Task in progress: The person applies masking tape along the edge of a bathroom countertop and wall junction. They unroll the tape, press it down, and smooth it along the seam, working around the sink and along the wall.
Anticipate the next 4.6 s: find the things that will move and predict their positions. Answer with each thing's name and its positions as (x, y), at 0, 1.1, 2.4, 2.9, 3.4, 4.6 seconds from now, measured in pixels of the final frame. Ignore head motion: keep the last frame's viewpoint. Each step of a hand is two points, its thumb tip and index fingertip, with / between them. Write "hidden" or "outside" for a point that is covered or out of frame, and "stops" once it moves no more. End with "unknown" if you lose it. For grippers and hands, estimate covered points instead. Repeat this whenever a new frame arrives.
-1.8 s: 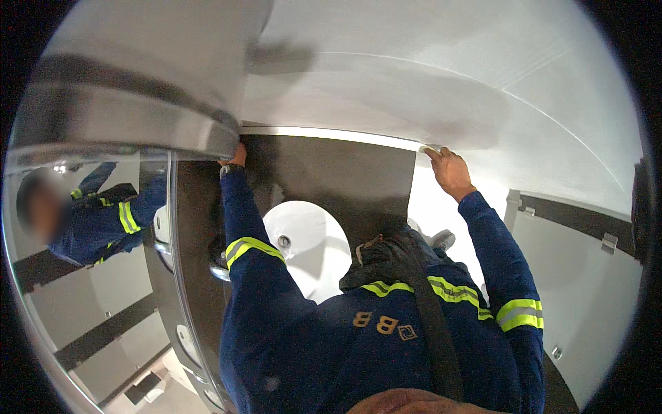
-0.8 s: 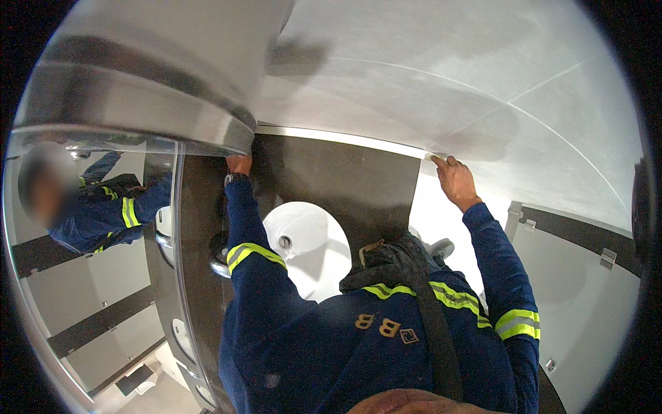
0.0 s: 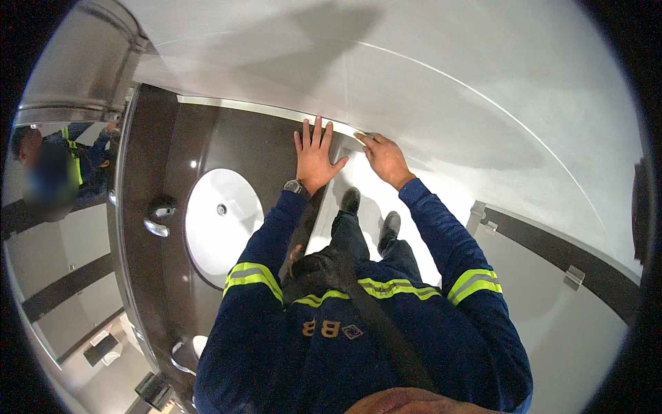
roll of cream masking tape: (362, 137) (354, 143) (362, 149) (357, 150) (346, 146) (337, 141)
left hand: (340, 153)/(326, 120) (316, 140)/(326, 118) (318, 118)/(310, 120) stops
right hand: (365, 147)/(359, 132) (349, 145)/(344, 132) (351, 148)/(348, 135) (348, 150)/(344, 138) (342, 149)/(337, 138) (333, 145)/(330, 132)

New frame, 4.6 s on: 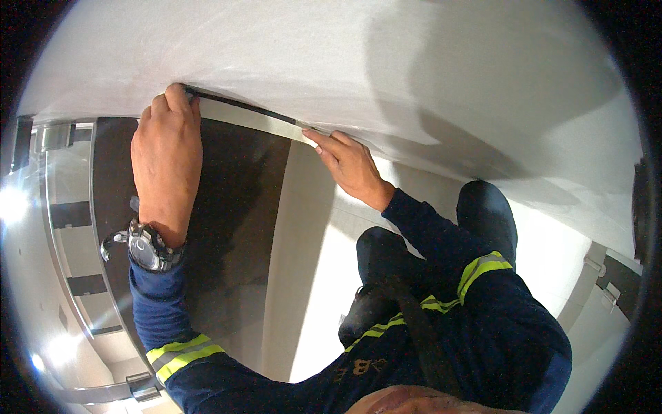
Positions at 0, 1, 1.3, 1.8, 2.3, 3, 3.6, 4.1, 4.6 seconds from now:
roll of cream masking tape: (316, 141) (331, 165) (329, 150) (331, 148) (339, 148) stops
left hand: (193, 98)/(177, 106) (198, 102)/(174, 119) (200, 100)/(176, 122) (199, 96)/(172, 122) (200, 92)/(174, 118) (196, 93)/(170, 118) (194, 92)/(169, 119) (196, 95)/(168, 118) (212, 103)/(182, 104)
right hand: (319, 150)/(305, 127) (329, 158)/(320, 142) (337, 156)/(318, 139) (324, 156)/(320, 129) (316, 181)/(307, 176) (299, 130)/(291, 128) (302, 127)/(293, 124) (299, 127)/(287, 124) (299, 118)/(289, 116)

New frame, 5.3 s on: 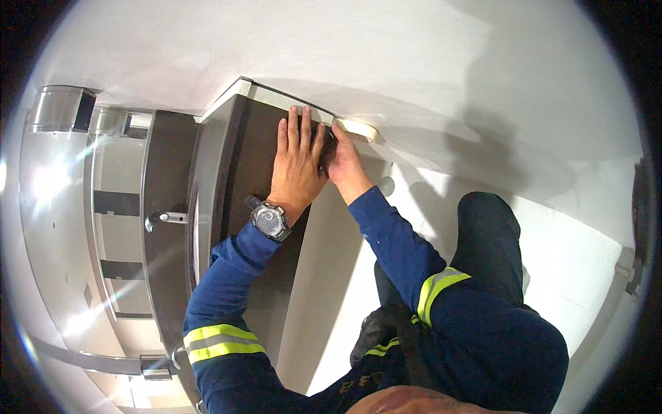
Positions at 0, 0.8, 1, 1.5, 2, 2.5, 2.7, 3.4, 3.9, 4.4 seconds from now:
roll of cream masking tape: (359, 129) (358, 129) (349, 126) (344, 128) (346, 144) (344, 146) (344, 143) (333, 149) (340, 164) (350, 187)
left hand: (320, 164)/(318, 121) (327, 144)/(332, 112) (326, 143)/(333, 112) (325, 141)/(332, 112) (327, 139)/(331, 111) (326, 137)/(327, 108) (325, 137)/(324, 107) (328, 125)/(320, 116) (335, 123)/(329, 114) (352, 147)/(334, 121)
right hand: (333, 120)/(319, 120) (355, 139)/(357, 121) (349, 132)/(352, 116) (347, 128)/(350, 121) (348, 129)/(352, 119) (338, 121)/(336, 115) (337, 121)/(335, 115) (334, 130)/(333, 120) (340, 134)/(340, 121) (351, 185)/(345, 178)

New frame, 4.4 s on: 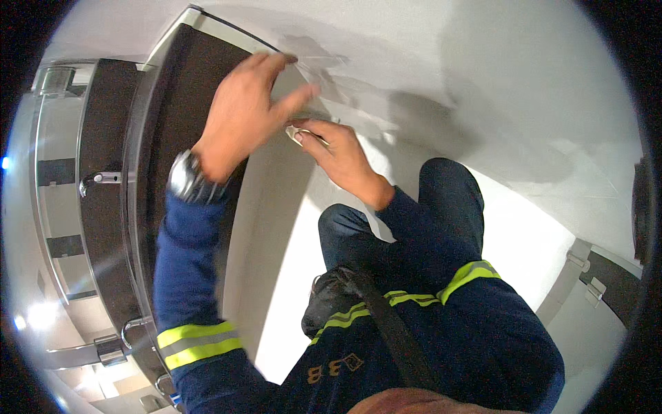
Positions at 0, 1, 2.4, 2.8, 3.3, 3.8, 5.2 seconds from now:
roll of cream masking tape: (300, 136) (280, 197) hidden hidden hidden (189, 0) (190, 17)
left hand: (307, 92)/(290, 64) (272, 190)/(278, 175) unknown
right hand: (300, 136)/(294, 128) (304, 62)/(299, 58) unknown

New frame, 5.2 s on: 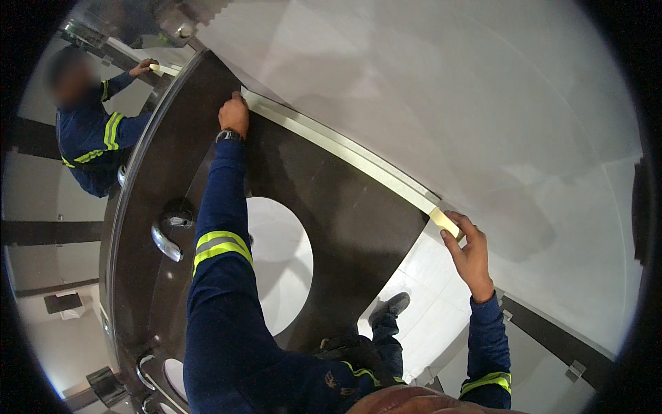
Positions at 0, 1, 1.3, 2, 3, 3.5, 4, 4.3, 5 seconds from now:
roll of cream masking tape: (446, 224) (447, 223) (444, 223) (444, 221) (440, 226) (424, 225) (424, 221) (406, 211) (390, 200)
left hand: (241, 98)/(237, 99) (260, 116)/(252, 98) (259, 115)/(251, 96) (262, 119)/(254, 98) (416, 228)/(426, 199) (418, 190)/(406, 179) (414, 189)/(407, 186) stops
right hand: (443, 233)/(447, 214) (447, 226)/(445, 213) (443, 223)/(441, 216) (440, 220)/(440, 211) (446, 229)/(440, 218) (429, 227)/(425, 215) (426, 223)/(423, 208) (408, 211)/(404, 201) (393, 200)/(387, 192)

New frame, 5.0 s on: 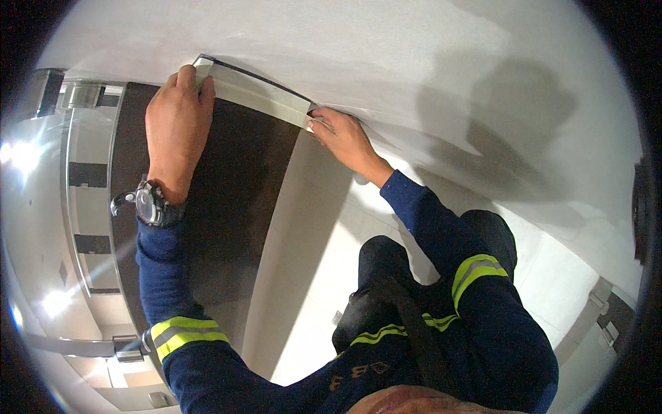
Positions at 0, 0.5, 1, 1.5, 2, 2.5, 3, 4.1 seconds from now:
roll of cream masking tape: (318, 125) (315, 118) (316, 123) (318, 127) (319, 126) (335, 146) (318, 129) (347, 134)
left hand: (206, 75)/(191, 81) (210, 77)/(196, 66) (301, 157)/(288, 99) (300, 160)/(303, 104) (287, 154)/(263, 91) (275, 135)/(240, 71) (251, 100)/(228, 48) (290, 142)/(277, 115)
right hand: (311, 122)/(313, 117) (307, 121)/(311, 110) (309, 120)/(306, 111) (308, 117)/(310, 116) (309, 116)/(314, 123) (318, 122)/(319, 130) (308, 124)/(313, 130) (304, 91)/(310, 99)

